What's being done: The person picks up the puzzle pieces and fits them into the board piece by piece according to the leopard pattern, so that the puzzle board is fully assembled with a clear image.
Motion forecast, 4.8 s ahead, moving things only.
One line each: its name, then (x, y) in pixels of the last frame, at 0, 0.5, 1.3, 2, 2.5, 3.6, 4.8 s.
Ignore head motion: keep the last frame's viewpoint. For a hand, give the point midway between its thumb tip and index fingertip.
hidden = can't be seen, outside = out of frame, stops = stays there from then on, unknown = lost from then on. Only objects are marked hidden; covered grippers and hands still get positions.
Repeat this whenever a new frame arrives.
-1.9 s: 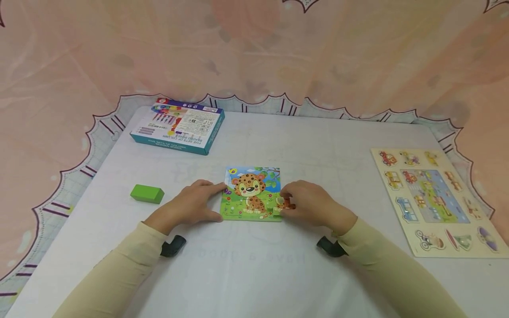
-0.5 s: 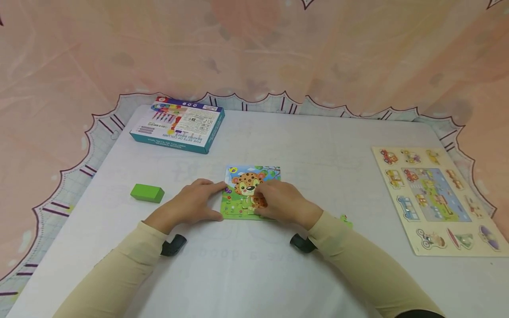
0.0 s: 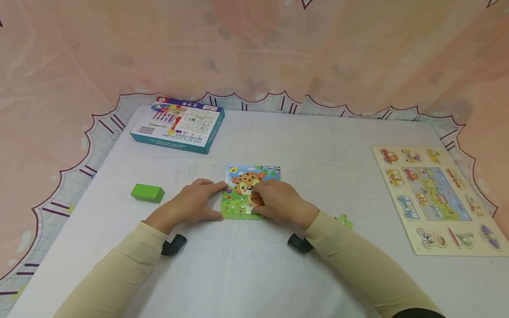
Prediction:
right hand: (249, 207) (246, 206) (248, 207) (249, 207) (249, 207) (245, 204) (317, 214)

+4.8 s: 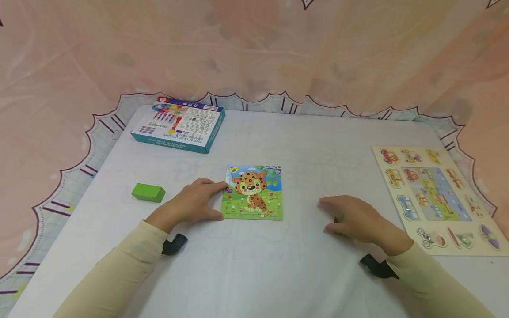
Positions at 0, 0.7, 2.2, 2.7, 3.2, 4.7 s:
green grass puzzle piece: (340, 219) (343, 225) (310, 209) (292, 205) (278, 203) (272, 202)
right hand: (316, 214) (335, 223) (304, 209) (286, 204) (273, 203) (265, 203)

